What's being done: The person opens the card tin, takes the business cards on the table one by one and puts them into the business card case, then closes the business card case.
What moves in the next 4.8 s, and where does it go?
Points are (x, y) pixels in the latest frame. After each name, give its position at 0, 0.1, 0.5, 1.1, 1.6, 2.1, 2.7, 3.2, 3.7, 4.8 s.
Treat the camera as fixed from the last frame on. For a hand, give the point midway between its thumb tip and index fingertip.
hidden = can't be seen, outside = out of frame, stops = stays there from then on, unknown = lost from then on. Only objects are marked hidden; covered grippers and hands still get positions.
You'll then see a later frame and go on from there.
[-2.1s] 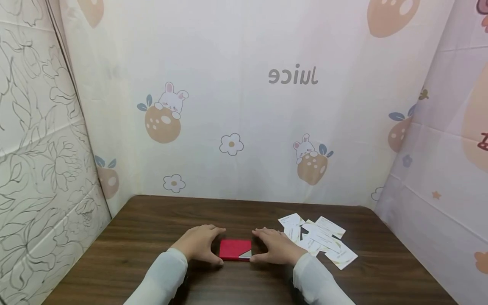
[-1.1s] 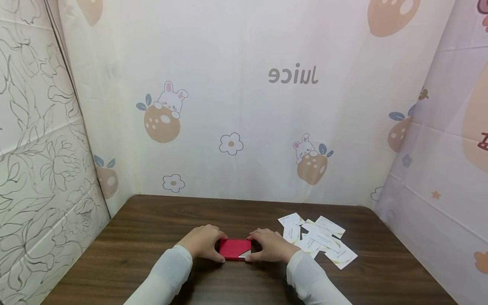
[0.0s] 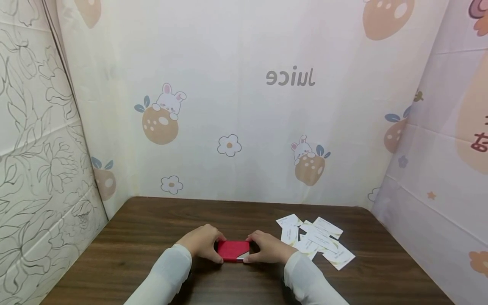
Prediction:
left hand: (231, 254) (231, 253) (231, 251) (230, 240) (231, 227) (231, 223) (230, 224) (227, 227) (229, 228) (228, 246)

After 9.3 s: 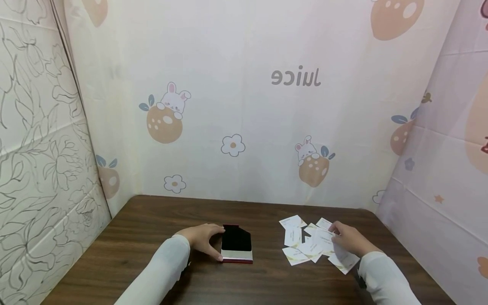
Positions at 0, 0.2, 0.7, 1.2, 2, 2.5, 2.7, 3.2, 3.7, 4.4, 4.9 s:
white business card: (323, 239) (323, 239) (319, 236) (290, 230) (244, 232) (237, 238) (236, 239) (236, 244) stops
right hand: (341, 236) (340, 235) (331, 231) (302, 225) (256, 226) (247, 232) (247, 234) (246, 243) (246, 248) stops

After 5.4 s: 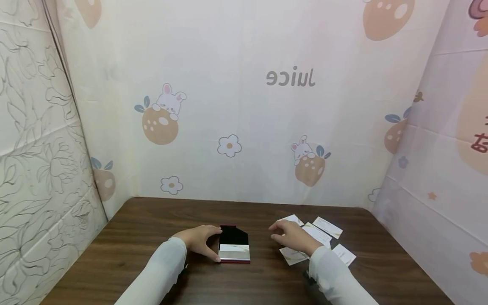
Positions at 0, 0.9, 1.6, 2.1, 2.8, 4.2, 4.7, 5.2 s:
white business card: (290, 234) (290, 234) (290, 232) (289, 232) (290, 232) (281, 223) (269, 223) (247, 230)
right hand: (278, 236) (304, 242) (299, 240) (299, 237) (300, 238) (297, 221) (286, 219) (262, 224)

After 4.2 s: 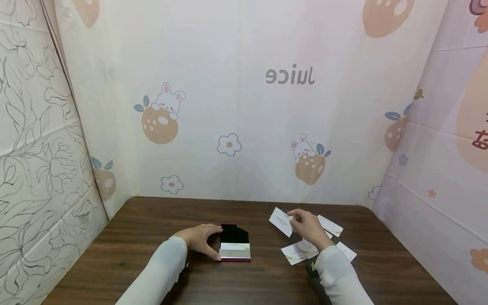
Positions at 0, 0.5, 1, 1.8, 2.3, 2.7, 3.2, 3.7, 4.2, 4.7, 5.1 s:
white business card: (281, 222) (270, 222) (248, 229) (234, 241) (234, 243) stops
right hand: (297, 220) (286, 218) (262, 222) (247, 235) (249, 242) (248, 247) (248, 248) (248, 248) (263, 240) (303, 237) (320, 243)

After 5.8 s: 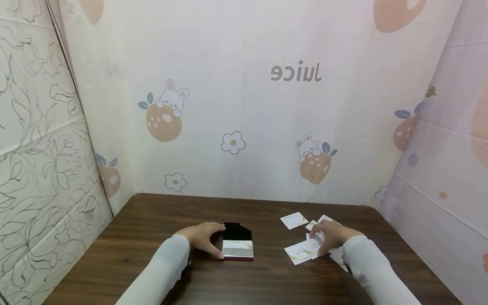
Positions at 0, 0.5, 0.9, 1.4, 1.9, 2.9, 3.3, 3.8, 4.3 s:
white business card: (316, 241) (316, 240) (317, 240) (319, 243) (320, 243) (290, 236) (270, 235) (243, 236) (238, 237)
right hand: (325, 248) (325, 247) (327, 247) (327, 237) (327, 237) (296, 229) (273, 227) (248, 229) (243, 231)

